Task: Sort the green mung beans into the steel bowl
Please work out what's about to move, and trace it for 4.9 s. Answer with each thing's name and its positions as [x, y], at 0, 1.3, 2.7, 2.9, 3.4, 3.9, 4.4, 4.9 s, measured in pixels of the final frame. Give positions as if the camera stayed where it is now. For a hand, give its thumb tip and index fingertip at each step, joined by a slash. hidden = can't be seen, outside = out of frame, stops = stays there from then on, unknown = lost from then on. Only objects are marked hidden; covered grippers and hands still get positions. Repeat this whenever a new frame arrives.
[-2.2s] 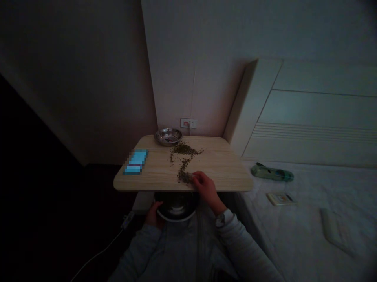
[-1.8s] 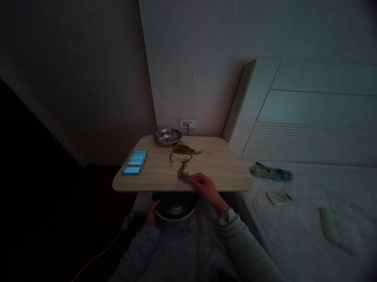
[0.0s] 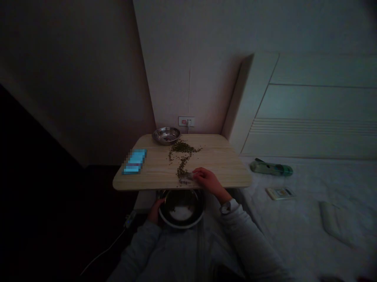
clear plastic scraper: [188, 176] [201, 181] [194, 175] [194, 175] [195, 175] [195, 176] [192, 175] [183, 173]
right hand: [194, 176]/[193, 174] [208, 179]/[207, 178] [201, 175]/[199, 173] [201, 175]/[199, 173] [202, 174]/[200, 173] [202, 175]/[199, 173] [198, 175]/[196, 173] [188, 171]/[186, 168]

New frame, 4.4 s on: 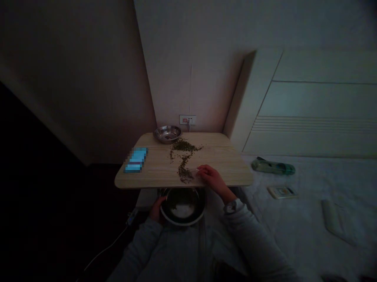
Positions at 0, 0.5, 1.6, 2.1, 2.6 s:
large steel bowl: [183, 207] [183, 207] hidden [195, 207] [195, 206]
clear plastic scraper: [193, 173] [184, 171] [216, 164] [207, 167] [205, 174]
right hand: [200, 174]/[197, 171] [190, 170]/[187, 166] [223, 163]/[222, 161] [215, 167]/[213, 164] [213, 172]/[211, 170]

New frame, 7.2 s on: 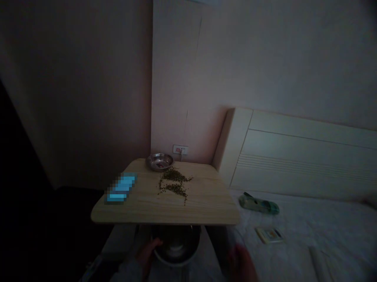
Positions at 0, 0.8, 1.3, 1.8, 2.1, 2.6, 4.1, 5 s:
large steel bowl: [176, 244] [174, 241] [175, 241] [175, 241] [174, 242] hidden [169, 248] [172, 243]
clear plastic scraper: hidden [192, 194] [192, 197] [189, 198] [185, 200] [180, 201] [174, 214] [197, 194]

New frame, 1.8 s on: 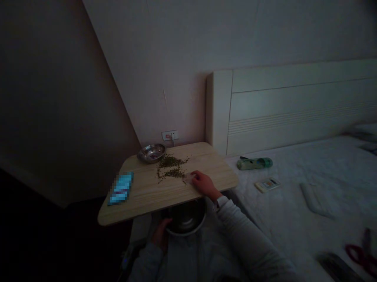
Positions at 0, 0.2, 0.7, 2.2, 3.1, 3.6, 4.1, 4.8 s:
large steel bowl: [185, 217] [184, 218] hidden [181, 224] [182, 219] stops
clear plastic scraper: [188, 179] [185, 181] [181, 184] [177, 196] [195, 172] [188, 182] [186, 185] [185, 187]
right hand: [194, 179]/[191, 175] [192, 182]/[189, 177] [188, 184]/[184, 180] [184, 200]/[181, 194] [201, 172]/[198, 169] [196, 181]/[191, 180] [194, 183]/[189, 181] [193, 185]/[188, 182]

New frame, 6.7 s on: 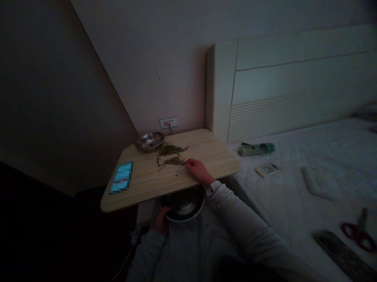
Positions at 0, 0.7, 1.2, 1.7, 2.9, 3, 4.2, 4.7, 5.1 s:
clear plastic scraper: [182, 168] [180, 170] [182, 171] [182, 171] [180, 171] [179, 171] [197, 160] [195, 151] [191, 155]
right hand: [188, 166]/[184, 165] [187, 169]/[182, 167] [190, 170]/[185, 169] [189, 171]/[185, 170] [187, 172]/[183, 169] [186, 172]/[183, 168] [202, 161]/[201, 159] [200, 149]/[198, 148] [196, 153]/[192, 151]

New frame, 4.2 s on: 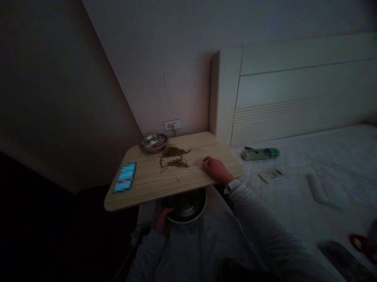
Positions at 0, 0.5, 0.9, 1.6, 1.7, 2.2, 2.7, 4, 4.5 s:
clear plastic scraper: [199, 163] [198, 154] [194, 157] [175, 178] [175, 181] [175, 189] [195, 160] [184, 172] [185, 173]
right hand: [204, 164]/[204, 162] [203, 152]/[201, 151] [199, 156]/[195, 154] [181, 174]/[177, 171] [181, 176]/[176, 174] [182, 185]/[176, 183] [201, 157]/[198, 154] [191, 170]/[188, 167] [191, 170]/[187, 168]

